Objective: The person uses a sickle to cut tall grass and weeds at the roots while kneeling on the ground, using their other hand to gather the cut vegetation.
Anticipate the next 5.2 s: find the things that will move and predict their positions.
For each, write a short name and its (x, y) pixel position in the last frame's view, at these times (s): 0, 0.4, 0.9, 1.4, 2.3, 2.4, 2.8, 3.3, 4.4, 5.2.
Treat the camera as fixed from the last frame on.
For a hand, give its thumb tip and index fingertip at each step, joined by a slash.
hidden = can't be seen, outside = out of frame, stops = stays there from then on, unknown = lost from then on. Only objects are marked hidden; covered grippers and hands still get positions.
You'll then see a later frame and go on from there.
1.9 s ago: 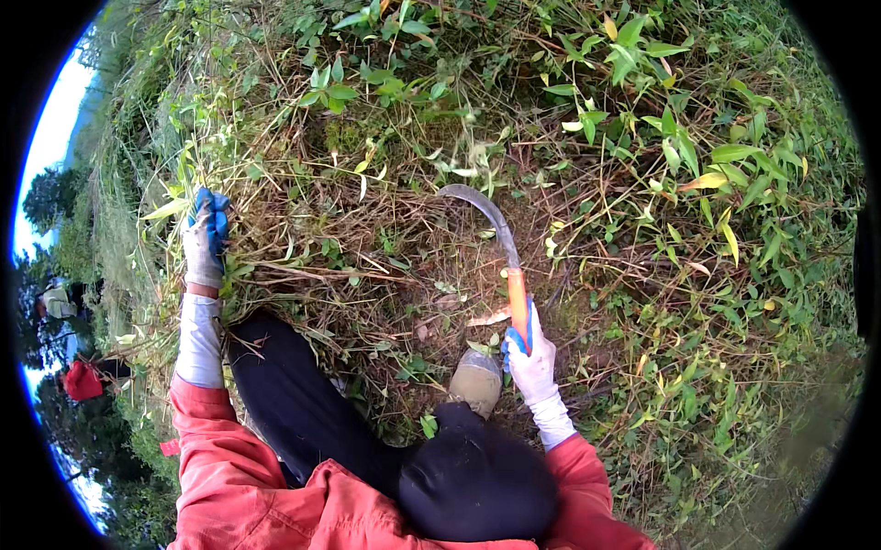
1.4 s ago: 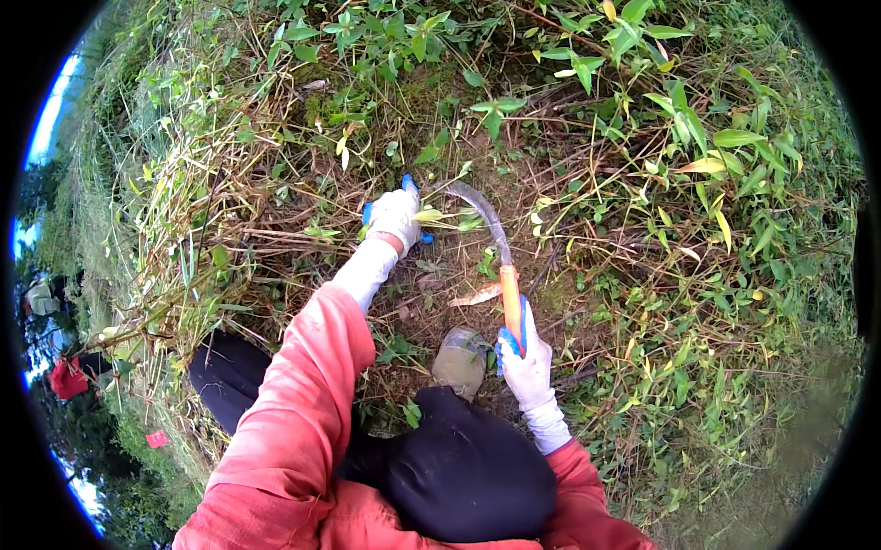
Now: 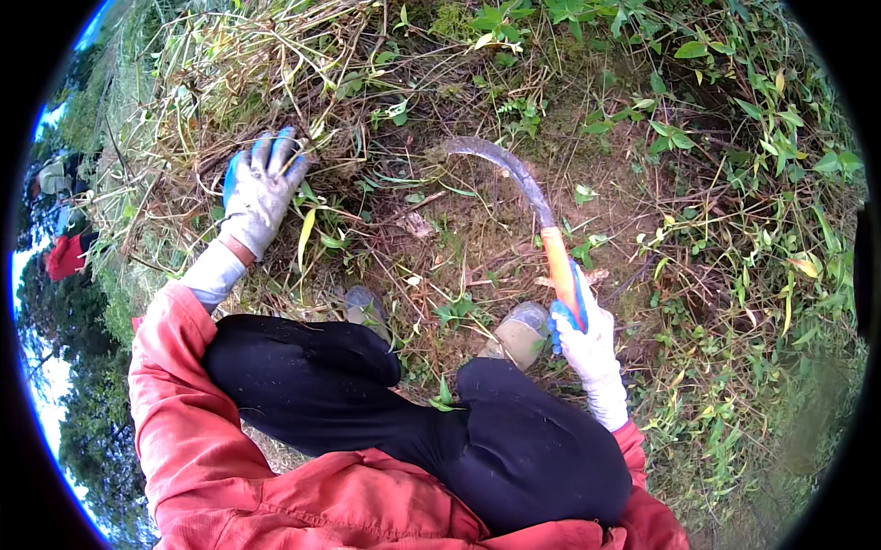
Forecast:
sickle with orange handle: (548, 223) (505, 210) (558, 160) (548, 64) (481, 115) (484, 154) (507, 180) (514, 219) (456, 259) (509, 308)
pile of cut brown and green weeds: (248, 110) (222, 130) (245, 115) (223, 120) stops
small handful of loose stems and leaves: hidden hidden hidden hidden hidden hidden hidden hidden (367, 296) (329, 313)
left hand: (282, 183)/(302, 152) (224, 212)/(228, 194) (201, 216)/(205, 196) (460, 111)/(456, 42) (381, 173)/(396, 151) (392, 122)/(418, 85) (387, 138)/(395, 129) (381, 260)/(400, 221) (334, 297)/(355, 263) (298, 317)/(303, 307)
right hand: (557, 309)/(573, 264) (519, 303)/(539, 256) (570, 286)/(596, 229) (566, 162)/(586, 116) (466, 195)/(494, 163) (459, 236)/(490, 203) (504, 263)/(527, 222) (524, 306)/(542, 258) (484, 327)/(485, 279) (536, 369)/(540, 328)

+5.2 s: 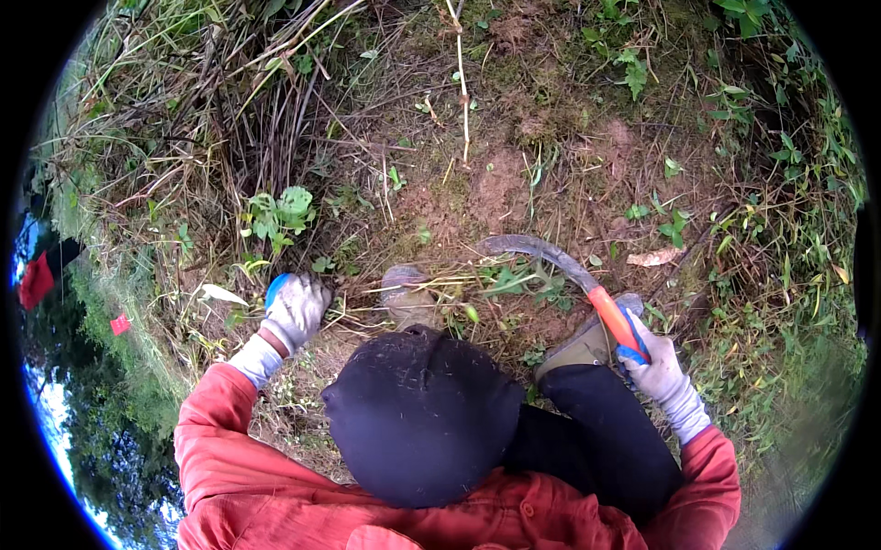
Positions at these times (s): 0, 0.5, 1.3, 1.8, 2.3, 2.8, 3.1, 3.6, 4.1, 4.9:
sickle with orange handle: (592, 286) (620, 133) (525, 186) (684, 142) (797, 251) (817, 241) (749, 32) (765, 50) (824, 134) (770, 147)
pile of cut brown and green weeds: (213, 117) (213, 117) (213, 73) (196, 4) outside outside outside stops
small handful of loose stems and leaves: (351, 296) (198, 212) hidden hidden hidden hidden hidden hidden hidden hidden
left hand: (312, 306)/(316, 292) (181, 235)/(174, 197) (329, 104)/(340, 89) (183, 62)/(185, 55) (218, 65)/(219, 65) (204, 114)/(200, 82) (581, 31)/(601, 7) unknown
right hand: (624, 351)/(628, 308) (621, 238)/(637, 189) (553, 265)/(566, 213) (694, 237)/(706, 191) (768, 357)/(805, 312) (778, 257)/(779, 250) (717, 47)/(732, 50) (755, 93)/(758, 85) (798, 148)/(807, 155) (737, 182)/(758, 173)

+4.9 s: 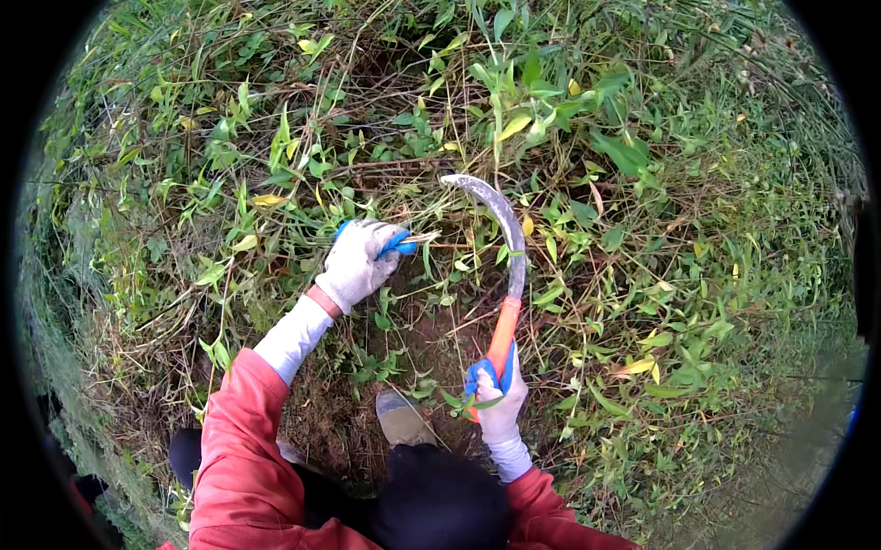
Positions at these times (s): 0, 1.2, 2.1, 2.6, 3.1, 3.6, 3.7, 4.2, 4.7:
sickle with orange handle: (515, 294) (490, 289) (487, 297) (481, 282) (450, 135) (439, 219) (454, 278) (445, 239) (448, 269)
bunch of long leafy weed stalks: (344, 234) (373, 239) (341, 217) (336, 230) (311, 240) (329, 203) (324, 221) (308, 234) (330, 217)
left hand: (398, 254)/(408, 228) (436, 247)/(437, 243) (405, 210)/(406, 205) (398, 239)/(403, 235) (369, 245)/(389, 213) (385, 195)/(390, 191) (381, 214)/(386, 209) (363, 224)/(377, 186) (392, 205)/(408, 187)
right hand: (478, 372)/(509, 334) (481, 364)/(510, 330) (467, 368)/(501, 335) (460, 363)/(486, 329) (445, 212)/(478, 172) (436, 292)/(461, 254) (446, 345)/(475, 309) (418, 304)/(443, 283) (432, 338)/(455, 303)

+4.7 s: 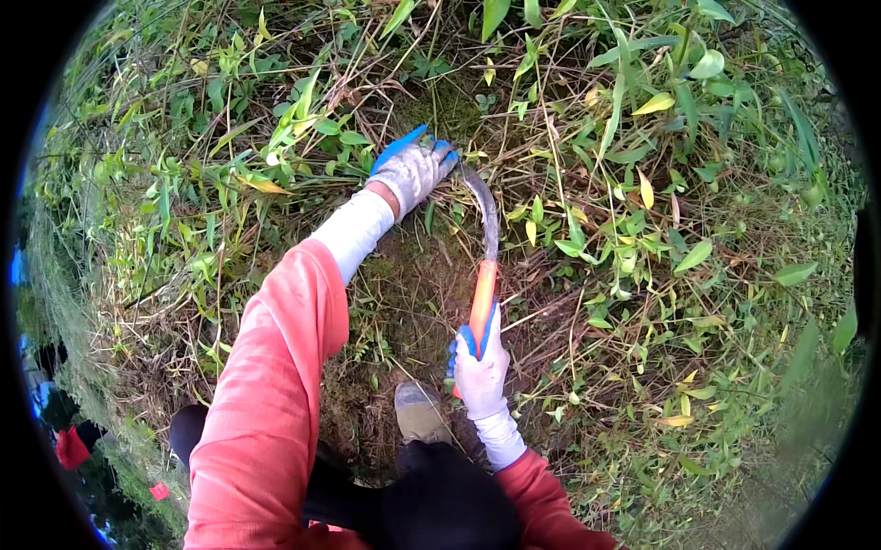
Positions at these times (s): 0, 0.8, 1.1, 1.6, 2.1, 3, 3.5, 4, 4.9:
sickle with orange handle: (490, 257) (481, 222) (490, 273) (483, 310) (452, 266) (420, 165) (485, 239) (422, 114) (549, 230)
bunch of long leafy weed stalks: (358, 179) (326, 184) (325, 190) (272, 212) (295, 197) (291, 138) (287, 193) (286, 129) (216, 206)
left hand: (432, 173)/(453, 154) (395, 182)/(407, 172) (388, 205)/(397, 198) (330, 231)/(345, 214) (349, 197)/(366, 176) (345, 127)/(378, 90) (347, 191)/(361, 172) (347, 107)/(391, 53) (273, 222)/(273, 200)
right hand: (461, 334)/(492, 297) (459, 292)/(490, 261) (464, 351)/(493, 313) (461, 383)/(490, 343) (441, 348)/(464, 310) (403, 248)/(439, 206) (447, 320)/(483, 280) (432, 200)/(458, 148) (472, 318)/(515, 276)

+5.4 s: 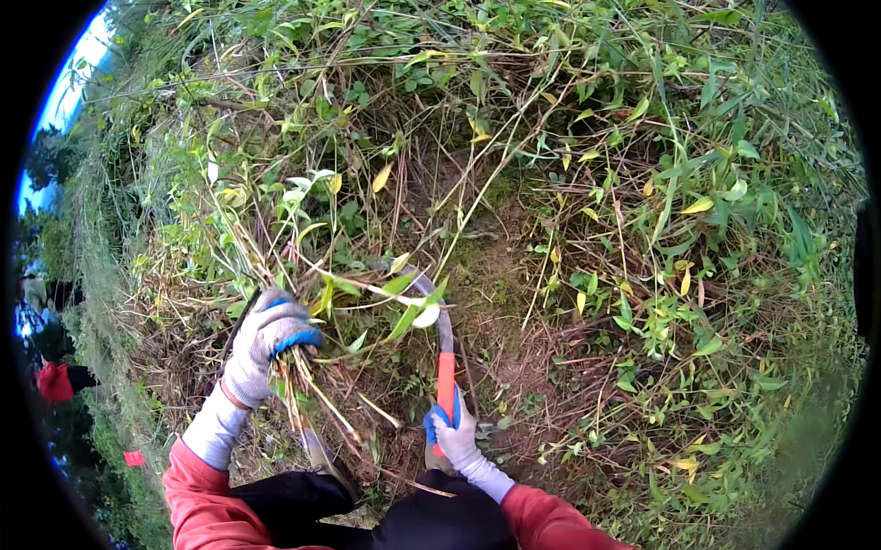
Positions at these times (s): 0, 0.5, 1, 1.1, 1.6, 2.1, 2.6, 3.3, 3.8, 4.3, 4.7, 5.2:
sickle with orange handle: (447, 349) (489, 261) (492, 254) (493, 252) (494, 224) (516, 311) (484, 273) (454, 332) (500, 205) (441, 212) (461, 304) (486, 269)
bunch of long leafy weed stalks: (262, 282) (110, 407) (224, 283) (252, 260) (328, 240) (173, 371) (153, 326) hidden hidden hidden hidden hidden
bunch of thin green weeds: hidden hidden hidden hidden hidden hidden (303, 235) (321, 195) (342, 145) (342, 173) (322, 198) (207, 272)
left hand: (316, 359)/(311, 341) (108, 427)/(105, 413) (261, 313)/(274, 298) (306, 282)/(323, 257) (381, 248)/(394, 232) (182, 403)/(184, 397) (243, 388)/(240, 371) (339, 237)/(353, 226) (385, 165)/(374, 152) (375, 191)/(369, 185) (357, 205)/(352, 197) (210, 293)/(206, 294)
right hand: (424, 408)/(443, 374) (461, 348)/(485, 306) (455, 331)/(485, 297) (456, 326)/(487, 294) (477, 317)/(504, 279) (485, 390)/(512, 352) (462, 346)/(479, 315) (439, 389)/(456, 353) (498, 284)/(503, 270) (420, 273)/(425, 269) (411, 372)/(443, 349) (435, 331)/(469, 312)

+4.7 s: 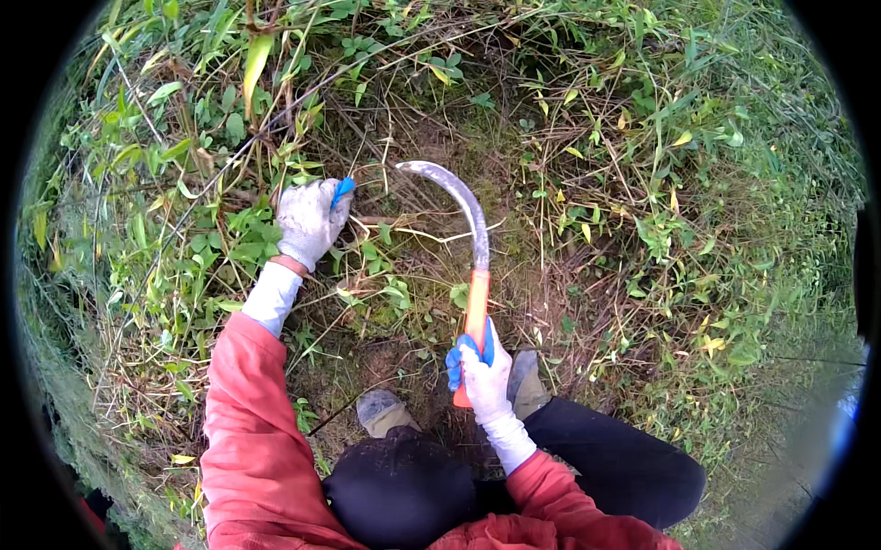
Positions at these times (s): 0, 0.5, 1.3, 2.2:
sickle with orange handle: (480, 267) (500, 227) (418, 119) (377, 148)
bunch of thin green weeds: (303, 199) (185, 333) hidden hidden
left hand: (345, 196)/(335, 189) (201, 357)/(197, 360) (342, 124)/(329, 97) (334, 145)/(338, 108)
right hand: (458, 349)/(474, 315) (472, 301)/(491, 272) (434, 194)/(451, 145) (376, 234)/(397, 198)

